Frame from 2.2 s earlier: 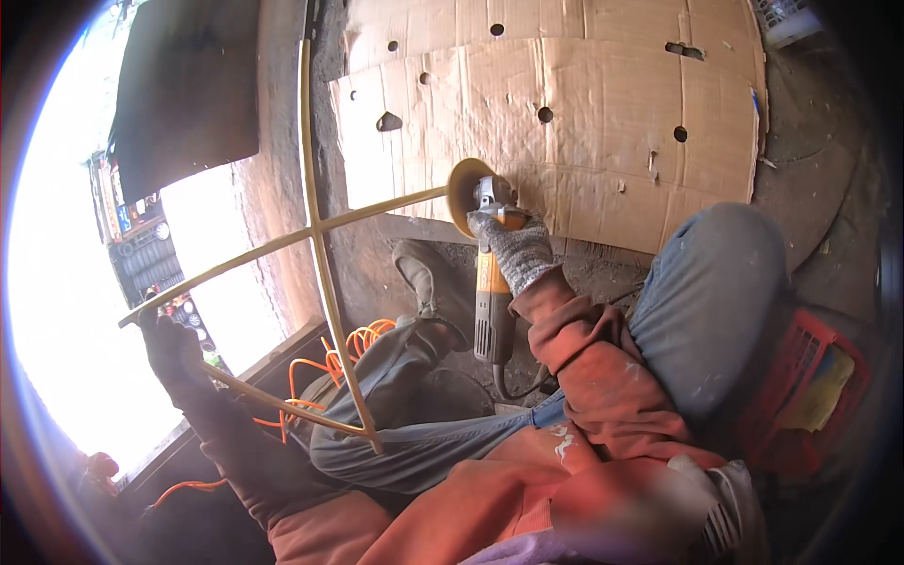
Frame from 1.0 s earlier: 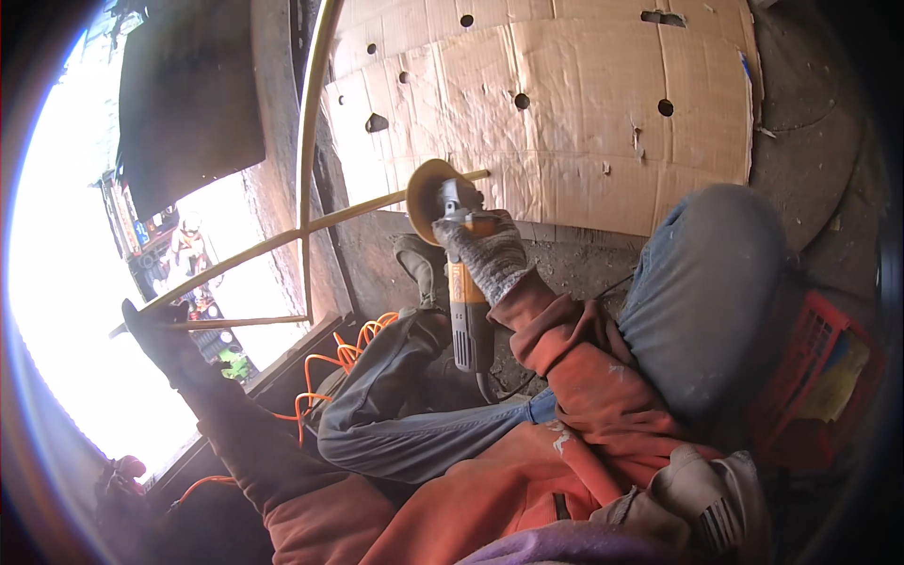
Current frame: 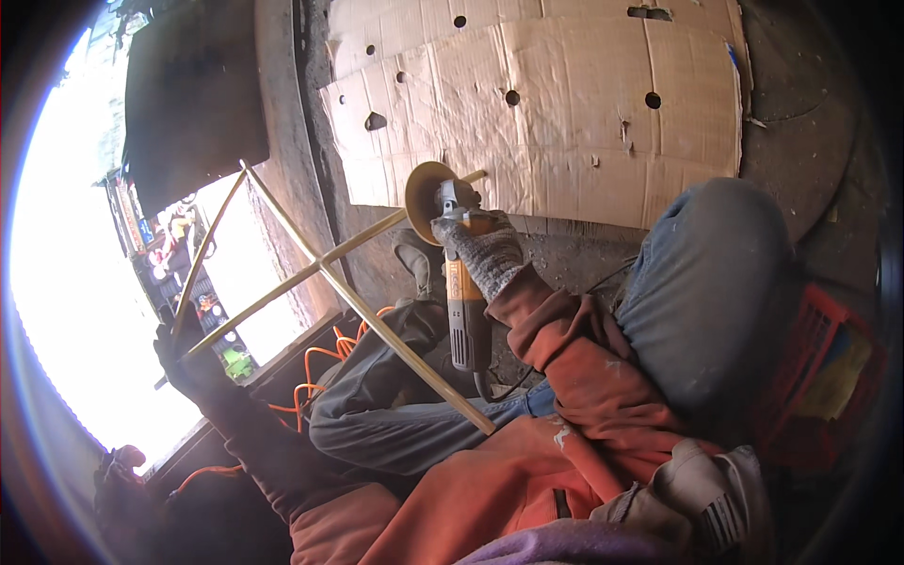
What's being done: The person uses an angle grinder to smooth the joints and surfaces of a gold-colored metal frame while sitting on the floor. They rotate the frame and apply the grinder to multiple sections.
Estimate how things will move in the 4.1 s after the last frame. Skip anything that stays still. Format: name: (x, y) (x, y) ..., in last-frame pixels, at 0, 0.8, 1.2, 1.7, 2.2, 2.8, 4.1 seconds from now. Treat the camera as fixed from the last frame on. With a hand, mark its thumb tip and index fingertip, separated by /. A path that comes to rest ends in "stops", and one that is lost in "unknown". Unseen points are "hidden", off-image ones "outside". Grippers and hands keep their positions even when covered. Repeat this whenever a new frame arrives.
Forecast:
orange and grey angle grinder: (462, 268) (481, 268) (472, 268) (476, 267) (469, 274) (470, 276) (463, 280)
left hand: (175, 329)/(172, 315) (185, 324)/(184, 319) (188, 336)/(185, 325) (170, 353)/(182, 314) (156, 336)/(163, 304) (154, 322)/(160, 320) (168, 319)/(164, 310)
right hand: (444, 223)/(456, 225) (462, 218)/(470, 220) (458, 222)/(467, 224) (459, 222)/(465, 223) (454, 227)/(462, 228) stops

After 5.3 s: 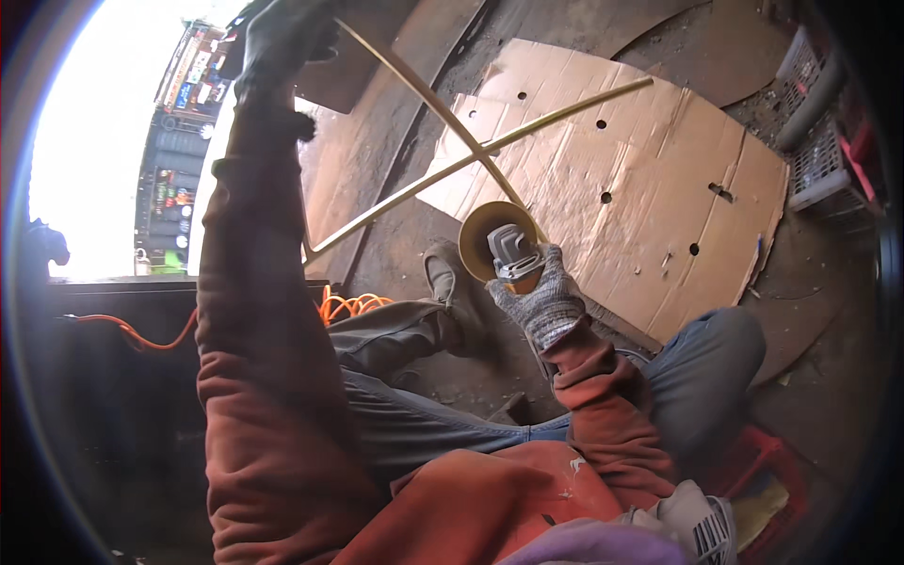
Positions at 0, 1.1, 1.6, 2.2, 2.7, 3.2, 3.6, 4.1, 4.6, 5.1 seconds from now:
gold metal tube frame: (480, 153) (460, 169) (454, 177) (467, 170) (455, 173) (465, 176) (474, 170) stops
orange and grey angle grinder: (523, 271) (545, 258) (544, 252) (542, 260) (547, 255) (533, 254) (535, 246) (530, 246) (533, 264) (531, 263)
left hand: (336, 2)/(328, 4) (320, 4)/outside outside outside outside outside outside outside outside outside
right hand: (499, 286)/(533, 249) (536, 271)/(549, 227) (539, 264)/(548, 210) (539, 266)/(548, 225) (545, 266)/(552, 218) (530, 268)/(540, 218) (536, 256)/(545, 210) (538, 254)/(540, 215) (543, 270)/(544, 226) (529, 261)/(529, 224)

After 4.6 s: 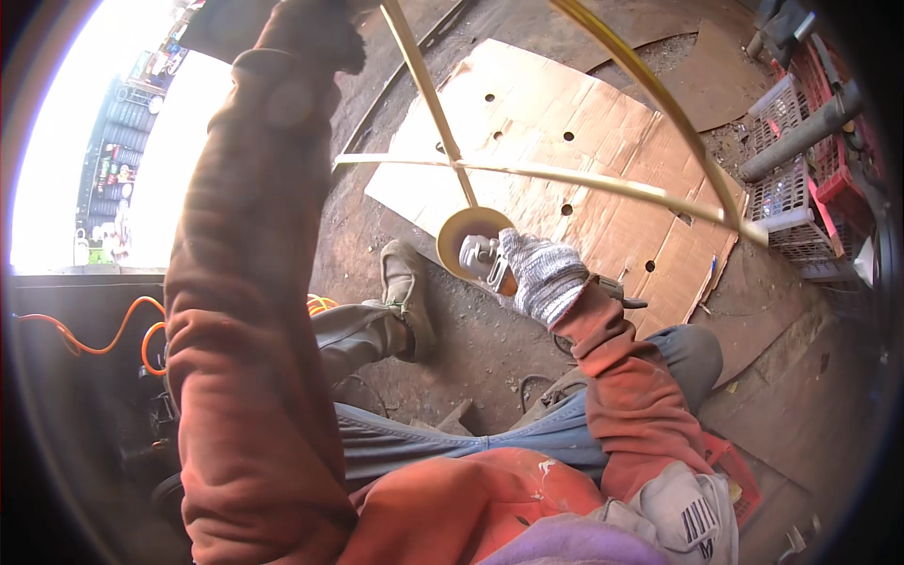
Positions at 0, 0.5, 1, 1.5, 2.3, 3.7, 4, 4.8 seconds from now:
gold metal tube frame: (458, 162) (457, 164) (482, 162) (439, 207) (315, 95) (394, 90) (382, 107) (254, 90)
orange and grey angle grinder: (494, 268) (493, 267) (501, 257) (661, 250) (669, 240) (604, 276) (555, 279) (656, 297)
left hand: outside outside outside (444, 99)/(449, 114) (244, 8)/(295, 26) (396, 31)/(399, 46) (411, 80)/(414, 107) (233, 36)/(294, 70)
right hand: (504, 276)/(508, 231) (493, 265)/(495, 227) (511, 264)/(513, 227) (616, 258)/(661, 216) (657, 213)/(683, 195) (588, 248)/(605, 239) (528, 279)/(555, 251) (667, 252)/(679, 223)

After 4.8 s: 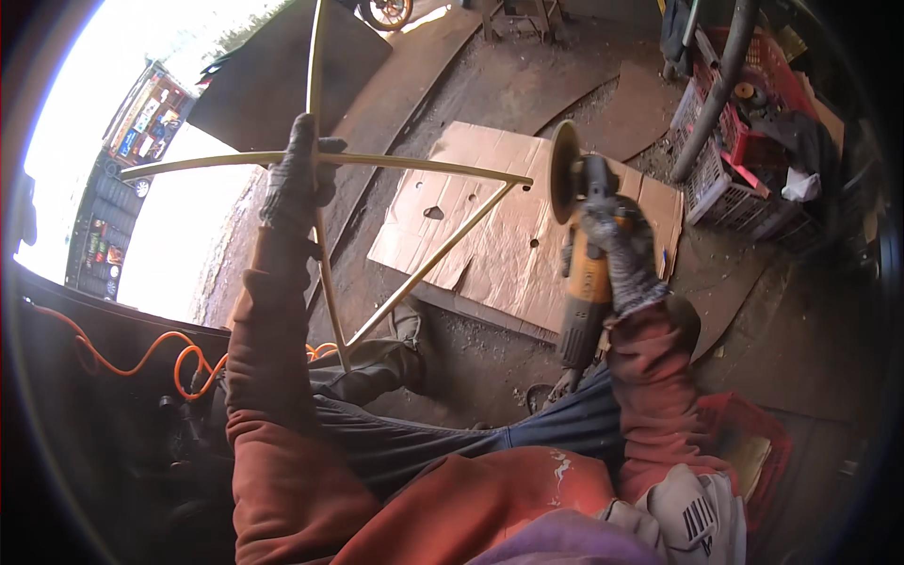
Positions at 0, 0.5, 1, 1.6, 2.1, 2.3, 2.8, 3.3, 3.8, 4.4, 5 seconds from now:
gold metal tube frame: (314, 158) (394, 194) (379, 204) (388, 195) (400, 191) (390, 194) (356, 211) (363, 199) (324, 239) (328, 222) (303, 240)
orange and grey angle grinder: (590, 254) (453, 305) (458, 295) (450, 287) (455, 292) (474, 298) (470, 296) (463, 297) (460, 300) (451, 297) (454, 306)
left hand: (303, 118)/(339, 148) (411, 167)/(410, 197) (384, 172)/(392, 199) (398, 167)/(404, 196) (408, 167)/(412, 193) (398, 169)/(402, 194) (298, 151)/(292, 163) (315, 138)/(304, 151) (237, 168)/(215, 187) (195, 121)/(219, 136) (209, 180)/(204, 178)
right hand: (583, 221)/(591, 206) (456, 272)/(449, 269) (448, 270)/(456, 271) (441, 268)/(448, 262) (450, 269)/(452, 267) (470, 266)/(469, 269) (463, 267)/(469, 269) (459, 267)/(461, 269) (454, 271)/(464, 274) (456, 272)/(459, 275) (445, 280)/(460, 284)

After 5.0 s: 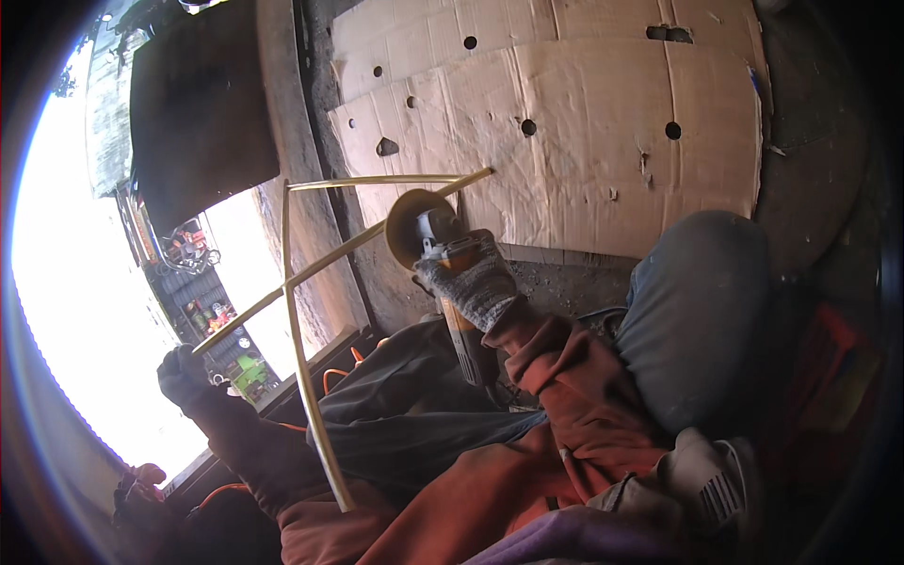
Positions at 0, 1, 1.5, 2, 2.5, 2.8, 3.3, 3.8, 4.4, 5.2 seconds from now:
gold metal tube frame: (288, 285) (296, 277) (286, 272) (282, 272) (279, 254) (284, 260) (284, 264) (291, 265) (301, 279) (305, 280)
orange and grey angle grinder: (455, 282) (468, 268) (477, 264) (467, 285) (474, 287) (475, 283) (486, 275) (439, 303) (446, 314) (439, 321)
left hand: (186, 348)/(183, 352) (191, 348)/(192, 353) (172, 342)/(176, 349) (153, 350)/(158, 359) (128, 345)/(136, 351) (128, 349)/(136, 353) (140, 352)/(148, 353) (144, 354)/(155, 360) (136, 377)/(148, 387) (133, 382)/(148, 395)
right hand: (424, 264)/(453, 238) (442, 244)/(467, 228) (451, 236)/(467, 226) (431, 256)/(446, 238) (437, 255)/(457, 239) (440, 251)/(456, 236) (456, 239)/(478, 227) (402, 289)/(418, 254) (410, 296)/(430, 264) (397, 324)/(418, 275)

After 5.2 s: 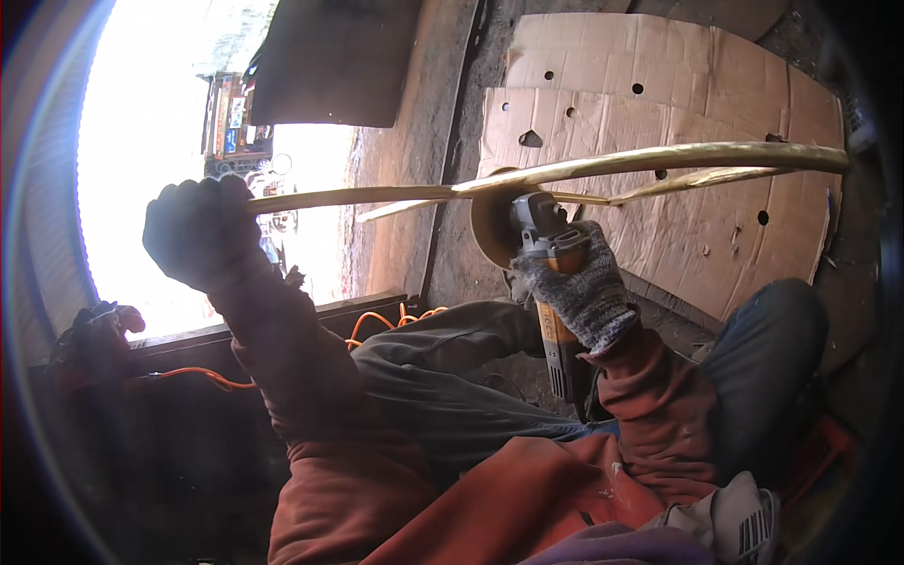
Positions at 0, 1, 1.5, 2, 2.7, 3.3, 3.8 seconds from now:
gold metal tube frame: (455, 191) (429, 192) (433, 202) (439, 199) (406, 196) (402, 193) (407, 182)
orange and grey angle grinder: (555, 282) (565, 281) (544, 291) (536, 289) (587, 277) (561, 283) (549, 320)
left hand: (205, 187)/(213, 209) (226, 195)/(229, 207) (224, 216)/(228, 227) (223, 203)/(228, 219) (232, 196)/(233, 212) (208, 184)/(221, 197) (204, 168)/(219, 185)
right hand: (522, 266)/(549, 238) (538, 251)/(564, 238) (517, 267)/(552, 242) (509, 268)/(544, 236) (563, 238)/(585, 234) (547, 249)/(570, 238) (528, 303)/(558, 273)

